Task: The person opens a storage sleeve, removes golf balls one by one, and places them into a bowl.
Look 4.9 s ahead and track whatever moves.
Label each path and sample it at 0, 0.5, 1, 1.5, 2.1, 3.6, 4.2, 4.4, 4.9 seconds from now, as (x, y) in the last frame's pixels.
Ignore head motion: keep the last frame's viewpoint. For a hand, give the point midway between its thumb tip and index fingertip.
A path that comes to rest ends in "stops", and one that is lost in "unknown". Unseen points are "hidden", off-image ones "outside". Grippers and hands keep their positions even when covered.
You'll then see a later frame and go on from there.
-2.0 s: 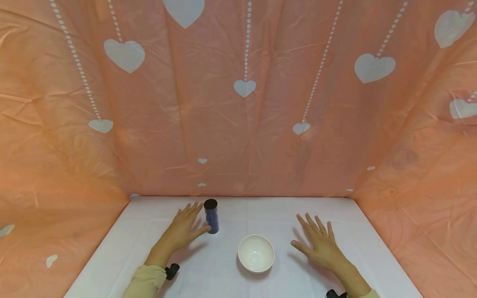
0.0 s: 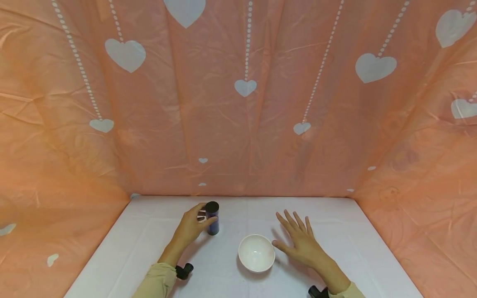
clear plastic golf ball sleeve: (212, 221) (214, 221) (218, 222) (220, 221) (224, 225) (234, 234) stops
black round cap: (212, 206) (215, 208) (221, 210) (227, 212) (235, 219) (246, 231) stops
blue golf ball: (212, 214) (214, 216) (219, 217) (223, 218) (229, 223) (239, 232) stops
left hand: (212, 213) (214, 214) (219, 217) (223, 218) (228, 224) (236, 233) stops

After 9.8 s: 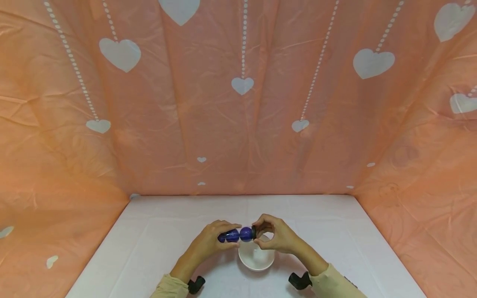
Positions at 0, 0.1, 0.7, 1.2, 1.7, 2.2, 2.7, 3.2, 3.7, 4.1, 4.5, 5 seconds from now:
black round cap: (254, 233) (254, 233) (256, 233) (256, 232) (255, 231) (263, 227) (273, 225) (279, 225) (284, 227) (284, 230) stops
right hand: (251, 237) (251, 237) (253, 236) (252, 236) (252, 233) (260, 228) (270, 227) (276, 226) (281, 228) (281, 231) (281, 233) (283, 236)

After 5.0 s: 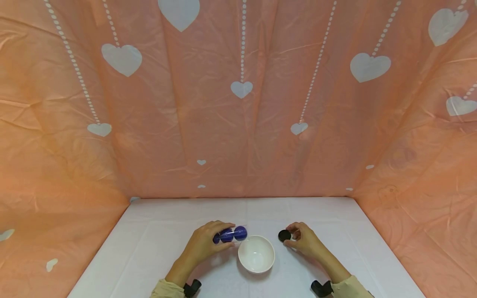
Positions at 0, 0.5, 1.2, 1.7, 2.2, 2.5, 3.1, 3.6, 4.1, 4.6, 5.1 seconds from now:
right hand: (283, 238) (283, 239) (281, 228) (274, 228) (266, 231) (261, 234) (255, 238) (254, 239) stops

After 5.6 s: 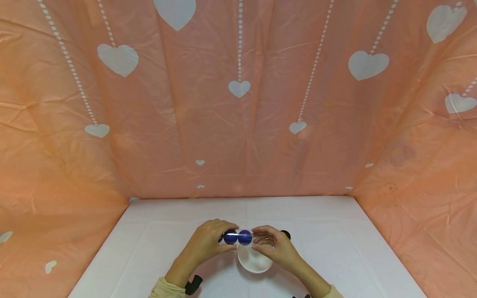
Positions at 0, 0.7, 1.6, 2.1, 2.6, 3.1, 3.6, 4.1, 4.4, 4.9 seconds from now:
blue golf ball: (244, 238) (245, 237) (243, 236) (244, 237) (251, 238) (251, 237) (252, 236) (254, 237) (256, 237) (259, 237)

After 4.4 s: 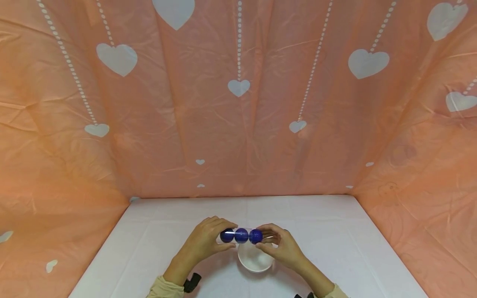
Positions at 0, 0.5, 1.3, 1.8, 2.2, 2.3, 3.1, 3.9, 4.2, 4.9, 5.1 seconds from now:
blue golf ball: (256, 237) (258, 237) (264, 241) (263, 245) (262, 248) (261, 250) (258, 260) stops
right hand: (253, 239) (256, 239) (262, 244) (261, 248) (261, 250) (261, 250) (256, 241) (252, 233) stops

